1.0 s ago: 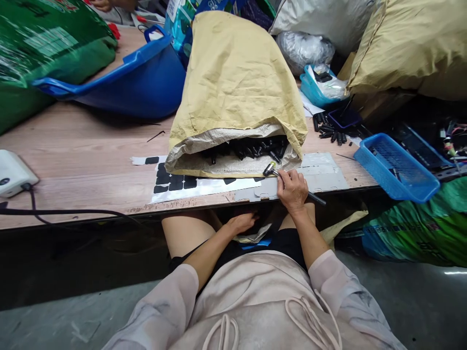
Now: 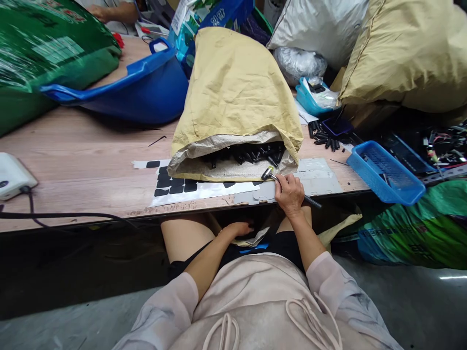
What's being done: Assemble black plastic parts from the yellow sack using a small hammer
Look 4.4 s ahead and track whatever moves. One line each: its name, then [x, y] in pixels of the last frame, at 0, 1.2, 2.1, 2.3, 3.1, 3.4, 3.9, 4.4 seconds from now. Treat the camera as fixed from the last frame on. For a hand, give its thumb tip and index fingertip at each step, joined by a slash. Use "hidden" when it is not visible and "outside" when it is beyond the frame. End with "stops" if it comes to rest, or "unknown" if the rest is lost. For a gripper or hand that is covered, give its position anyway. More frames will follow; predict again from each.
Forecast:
small hammer: [276, 179] [277, 181] [278, 181] [277, 181] [276, 181] [276, 180] [261, 181] [254, 184]
black plastic part: hidden hidden hidden hidden [238, 163] [244, 187] stops
left hand: [254, 230]/[253, 226] [218, 138]/[219, 121] [219, 195]/[226, 189] [222, 188]/[228, 179] [238, 165]/[239, 162] [245, 190]/[246, 184] [247, 191]/[245, 187] [248, 191]/[245, 188]
right hand: [277, 181]/[276, 176] [279, 183]/[277, 177] [280, 184]/[277, 178] [279, 183]/[277, 178] [278, 183]/[276, 178] [279, 181]/[276, 177] [264, 185]/[256, 177] [260, 187]/[249, 180]

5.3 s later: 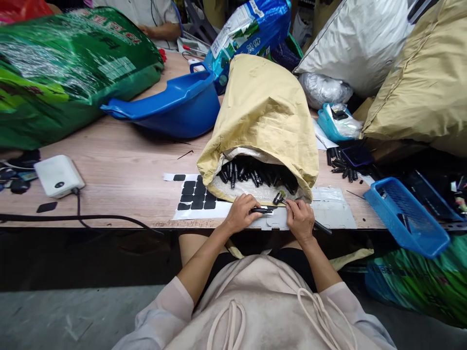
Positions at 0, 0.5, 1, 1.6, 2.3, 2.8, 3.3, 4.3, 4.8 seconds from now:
small hammer: [286, 203] [286, 203] [286, 204] [286, 204] [286, 203] [280, 203] [267, 209] [284, 201] [283, 201]
black plastic part: hidden hidden hidden [229, 168] [254, 201] [255, 207] [254, 207] [255, 209] hidden
left hand: [262, 214]/[260, 211] [257, 236]/[261, 232] [258, 245]/[258, 245] [232, 168]/[228, 166] [254, 202]/[254, 199] [256, 210]/[256, 206] [255, 211]/[257, 207] [257, 210]/[256, 207] [259, 243]/[259, 241]
right hand: [288, 205]/[286, 199] [288, 206]/[285, 200] [288, 206]/[286, 200] [288, 206]/[286, 200] [287, 206]/[286, 200] [282, 208]/[276, 199] [271, 212]/[263, 205] [285, 203]/[282, 197] [285, 202]/[283, 198]

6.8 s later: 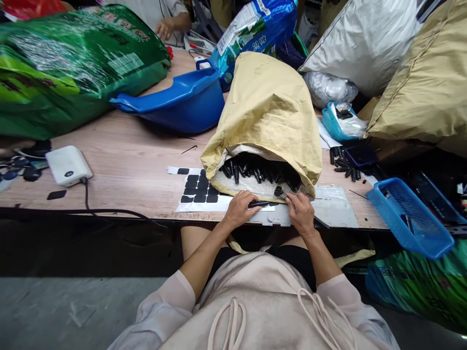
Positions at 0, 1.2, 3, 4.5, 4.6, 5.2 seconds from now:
small hammer: [286, 196] [277, 204] [284, 198] [284, 197] [283, 197] [268, 205]
left hand: [259, 206]/[258, 203] [257, 207]/[259, 203] [259, 243]/[259, 242] [256, 207]/[255, 204] stops
right hand: [288, 198]/[284, 192] [281, 206]/[273, 199] [285, 198]/[283, 194] [286, 199]/[283, 193] [284, 200]/[279, 194] [273, 208]/[264, 200]

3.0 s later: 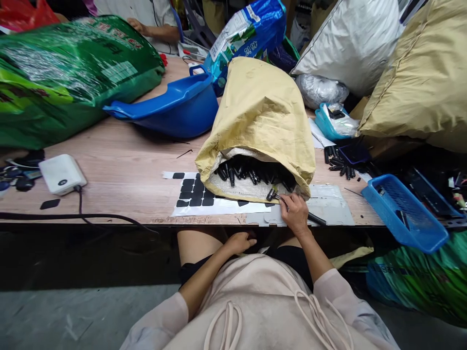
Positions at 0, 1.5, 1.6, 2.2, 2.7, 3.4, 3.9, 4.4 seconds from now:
small hammer: [280, 198] [279, 197] [278, 198] [264, 206] [275, 200] stops
black plastic part: hidden [252, 206] [252, 206] [249, 205] [251, 205] [266, 241] hidden hidden
left hand: [257, 245]/[257, 244] [252, 209]/[252, 206] [252, 209]/[252, 205] [252, 209]/[253, 205] [252, 209]/[252, 205] [265, 244]/[267, 241] unknown
right hand: [282, 199]/[279, 195] [282, 199]/[278, 194] [280, 201]/[275, 195] [269, 209]/[260, 201] [278, 202]/[272, 195] [280, 198]/[277, 193] stops

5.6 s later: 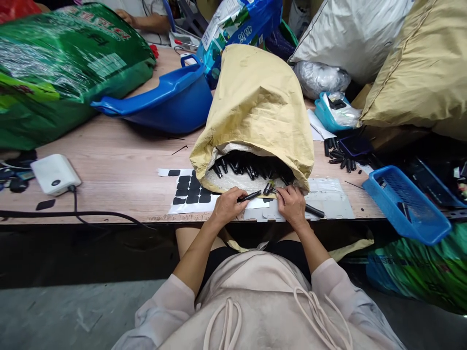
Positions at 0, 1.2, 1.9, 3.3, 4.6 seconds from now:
small hammer: [277, 193] [260, 201] [280, 191] stops
left hand: [246, 201]/[247, 198] [250, 202]/[250, 200] [248, 204]/[249, 200] [264, 225]/[262, 228] [245, 192]/[245, 189]
right hand: [278, 193]/[275, 189] [264, 205]/[255, 198] [281, 191]/[277, 187] stops

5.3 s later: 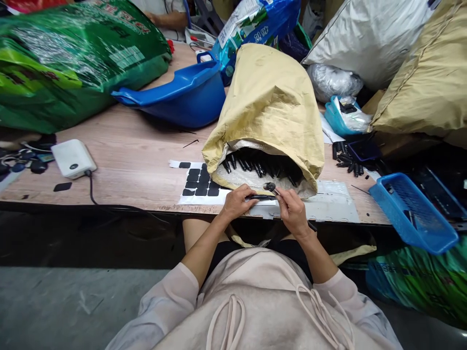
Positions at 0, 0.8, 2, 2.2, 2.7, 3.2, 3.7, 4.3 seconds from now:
small hammer: [277, 193] [274, 198] [287, 189] stops
black plastic part: [260, 196] [258, 196] [260, 198] [260, 198] [259, 198] [271, 236] hidden hidden
left hand: [257, 199]/[258, 195] [257, 199]/[259, 195] [256, 201]/[256, 198] [257, 199]/[257, 197] [257, 201]/[256, 200] [266, 237]/[272, 232] [264, 222]/[258, 227] [264, 225]/[260, 232]
right hand: [280, 196]/[274, 187] [277, 202]/[269, 194] [288, 190]/[285, 186] stops

